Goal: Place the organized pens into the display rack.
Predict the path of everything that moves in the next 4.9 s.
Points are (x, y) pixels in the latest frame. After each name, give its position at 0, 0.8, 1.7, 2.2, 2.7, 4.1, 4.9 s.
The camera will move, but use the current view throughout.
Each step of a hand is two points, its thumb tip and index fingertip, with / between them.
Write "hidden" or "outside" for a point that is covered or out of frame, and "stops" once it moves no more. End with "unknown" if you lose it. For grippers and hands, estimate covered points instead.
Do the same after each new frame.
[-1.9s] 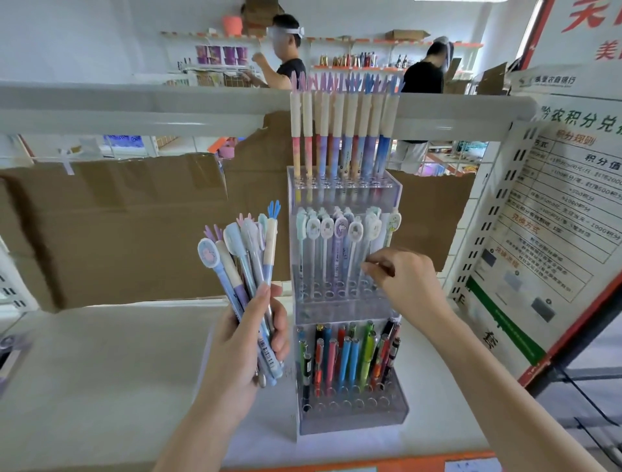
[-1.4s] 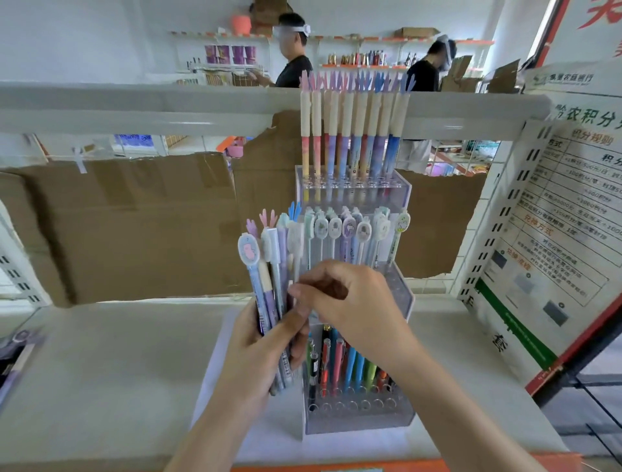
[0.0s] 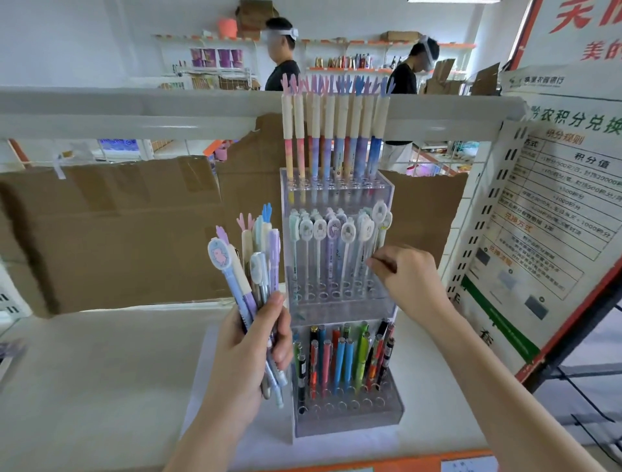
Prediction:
bunch of pastel pens: (255, 297) (258, 300) (273, 310) (260, 298) (261, 292) (218, 305) (231, 304)
pale blue oval-topped pen: (263, 302) (269, 318) (307, 302) (408, 218) (381, 248) stops
purple oval-topped pen: (274, 268) (279, 270) (300, 276) (283, 269) (287, 264) (312, 243) (297, 264)
cream pen with blue top: hidden hidden hidden (274, 260) (277, 254) (241, 274) (259, 270)
silver metal pen: hidden hidden (277, 325) (263, 317) (267, 311) (232, 334) (240, 333)
mint oval-topped pen: hidden hidden hidden hidden (267, 254) (234, 277) (247, 274)
cream pen with purple top: (241, 282) (243, 284) (254, 297) (240, 289) (239, 283) (204, 298) (208, 296)
blue oval-topped pen: (241, 302) (241, 305) (254, 316) (238, 307) (239, 303) (200, 317) (206, 316)
cream pen with pink top: hidden (253, 262) (269, 272) (253, 262) (256, 257) (218, 275) (231, 272)
navy blue pen: hidden hidden (259, 287) (242, 274) (244, 270) (212, 291) (218, 291)
left hand: (284, 296)/(281, 329) (287, 306)/(285, 331) (294, 312)/(304, 325) (286, 305)/(294, 318) (289, 295)/(299, 308) (246, 303)/(243, 335) (261, 308)/(270, 334)
right hand: (369, 256)/(372, 266) (347, 275)/(346, 281) (306, 280)/(319, 301) (388, 224)/(392, 236) (373, 253)/(389, 262) (311, 242)/(314, 254) (265, 288)/(264, 296)

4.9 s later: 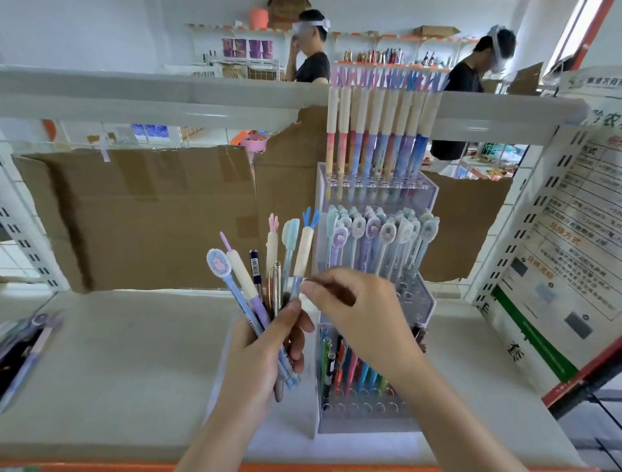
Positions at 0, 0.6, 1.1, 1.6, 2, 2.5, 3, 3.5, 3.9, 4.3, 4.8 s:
bunch of pastel pens: (270, 297) (261, 201) (274, 193) (272, 196) (286, 193) (263, 282) (267, 325) (278, 320) (277, 319) (276, 322) (290, 299)
cream pen with blue top: (301, 265) (377, 94) (345, 107) (339, 133) stops
silver metal pen: (278, 326) (276, 223) (292, 214) (290, 222) (303, 218) (348, 301) (354, 371) (345, 375) stops
mint oval-topped pen: (287, 268) (285, 165) (298, 144) (289, 146) (307, 134) (282, 270) (286, 319) (297, 311) (295, 309) (292, 312) (321, 289)
cream pen with purple top: (248, 287) (258, 188) (274, 174) (272, 177) (288, 176) (265, 271) (268, 315) (281, 309) (280, 307) (277, 312) (302, 290)
blue oval-topped pen: (246, 307) (250, 202) (261, 186) (259, 189) (275, 189) (254, 282) (256, 325) (269, 318) (266, 318) (265, 320) (284, 299)
cream pen with pink top: (271, 265) hidden hidden hidden hidden hidden hidden hidden hidden hidden (294, 276)
navy blue pen: (258, 282) hidden hidden hidden hidden hidden hidden hidden hidden hidden (276, 304)
left hand: (298, 303)/(308, 330) (286, 192)/(282, 213) (287, 185)/(291, 213) (288, 195)/(296, 213) (302, 194)/(311, 209) (279, 283)/(284, 297) (276, 331)/(289, 342) (288, 325)/(301, 336) (286, 324)/(300, 334) (285, 329)/(302, 338) (325, 311)/(315, 323)
right hand: (304, 283)/(301, 291) (367, 114)/(363, 131) (341, 111)/(344, 128) (332, 139)/(343, 163) (300, 176)/(310, 202) (348, 272)/(352, 284) (357, 350)/(359, 359) (347, 353)/(353, 363) (343, 366)/(349, 374) (339, 371)/(351, 372) (307, 290)/(311, 304)

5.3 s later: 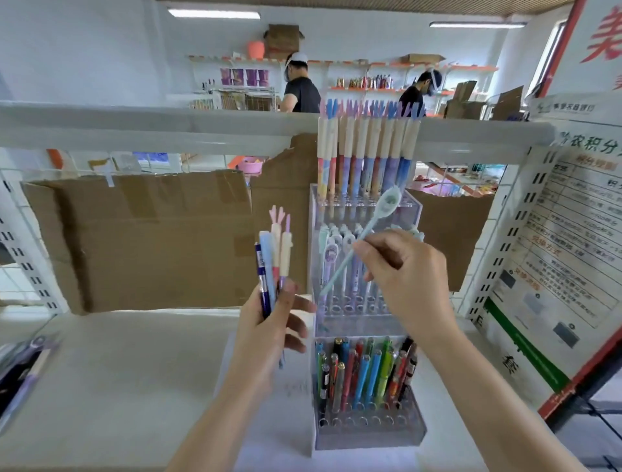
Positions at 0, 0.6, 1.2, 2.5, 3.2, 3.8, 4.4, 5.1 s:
bunch of pastel pens: (273, 277) (265, 286) (295, 290) (273, 223) (251, 278) (269, 281) (272, 270) hidden
mint oval-topped pen: (358, 243) (337, 279) stops
cream pen with purple top: (284, 271) (276, 280) (315, 278) (336, 161) stops
blue oval-topped pen: (271, 282) (261, 289) (290, 288) (286, 212) (364, 266) (358, 267) (353, 275) (353, 275)
cream pen with pink top: (275, 261) (265, 268) (303, 271) (275, 203) (257, 263) (274, 267) (278, 257) (383, 134)
navy blue pen: (264, 290) (254, 299) (285, 303) (262, 230) (246, 289) (263, 292) (266, 280) (292, 214)
left hand: (290, 278)/(300, 291) (280, 297)/(281, 311) (309, 298)/(321, 310) (285, 231)/(291, 247) (259, 287)/(278, 299) (275, 293)/(292, 302) (280, 288)/(298, 296) (304, 221)/(324, 238)
right hand: (354, 241)/(354, 249) (334, 278)/(337, 286) (309, 285)/(308, 297) (301, 209)/(308, 232) (358, 274)/(360, 280) (358, 266)/(359, 273) (351, 278)/(352, 276) (371, 144)/(368, 155)

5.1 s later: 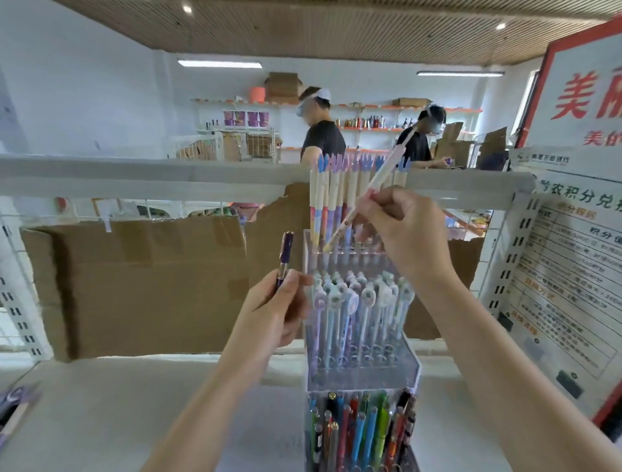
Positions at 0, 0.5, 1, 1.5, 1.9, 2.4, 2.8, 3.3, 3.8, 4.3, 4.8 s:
cream pen with pink top: (370, 190) (339, 209) stops
navy blue pen: (283, 268) (275, 271) (297, 312) (388, 405) (354, 434) (349, 448) (351, 446) (347, 453) stops
bunch of dark and pastel pens: (12, 414) (12, 414) (12, 414) (12, 414) (12, 414) (12, 414) (12, 414) (12, 414) (12, 414) outside outside
left hand: (295, 273)/(315, 290) (284, 280)/(307, 299) (294, 305)/(313, 349) (316, 442)/(309, 466) outside/(305, 471) outside outside outside outside outside (0, 439)/outside
right hand: (359, 199)/(357, 209) (340, 215)/(342, 226) (306, 317)/(300, 327) (387, 398)/(389, 408) (353, 428)/(356, 429) (347, 454)/(352, 455) (354, 448)/(359, 457) (348, 450)/(351, 453) outside outside (63, 466)/(72, 453)

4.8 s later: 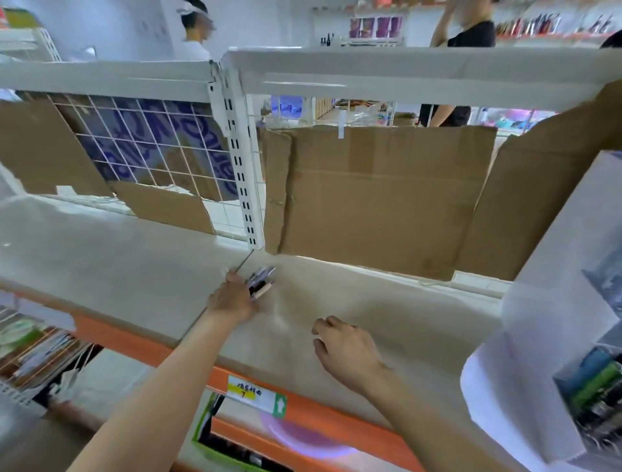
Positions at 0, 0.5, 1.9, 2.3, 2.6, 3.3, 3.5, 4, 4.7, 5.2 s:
bunch of dark and pastel pens: (248, 288) (316, 288) outside hidden outside outside outside outside outside outside
left hand: (251, 300)/(228, 274) (314, 290)/(310, 289) outside outside outside outside outside outside outside outside
right hand: (316, 334)/(313, 326) (361, 334)/(356, 336) outside outside outside outside outside outside outside outside

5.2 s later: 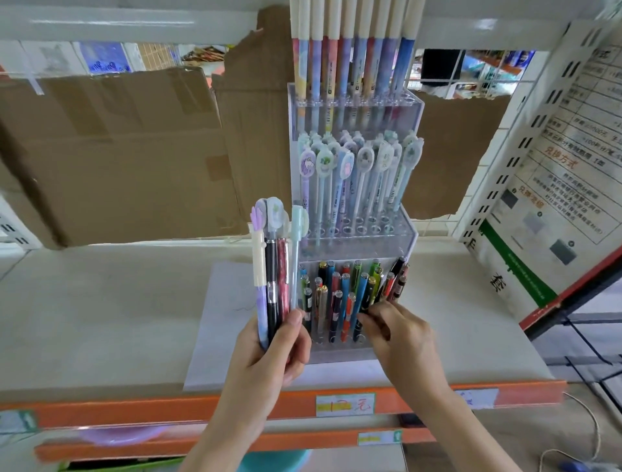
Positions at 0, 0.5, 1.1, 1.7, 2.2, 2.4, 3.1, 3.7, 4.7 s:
bunch of dark and pastel pens: (277, 277) (282, 278) (285, 278) (315, 287) (268, 245) (270, 248) (284, 247) (293, 270) (288, 269)
mint oval-topped pen: (295, 259) (303, 260) (306, 260) (356, 275) (394, 154) (361, 168) (349, 189) stops
pinkish-red metallic pen: (284, 282) (290, 282) (293, 282) (330, 294) (286, 245) (287, 250) (306, 249) (390, 286) (376, 309)
left hand: (304, 317)/(303, 352) (311, 316)/(305, 357) (311, 314)/(308, 350) (333, 328)/(341, 350) (297, 270)/(302, 316) (298, 277)/(298, 321) (322, 277)/(326, 310) (315, 304)/(320, 325) (310, 292)/(323, 306)
right hand: (363, 318)/(368, 324) (363, 319)/(367, 323) (361, 321)/(365, 323) (333, 309)/(334, 318) (374, 175)/(374, 183) (354, 185)/(358, 193) (318, 249)/(316, 262) (384, 288)/(383, 300) (375, 325)/(374, 323)

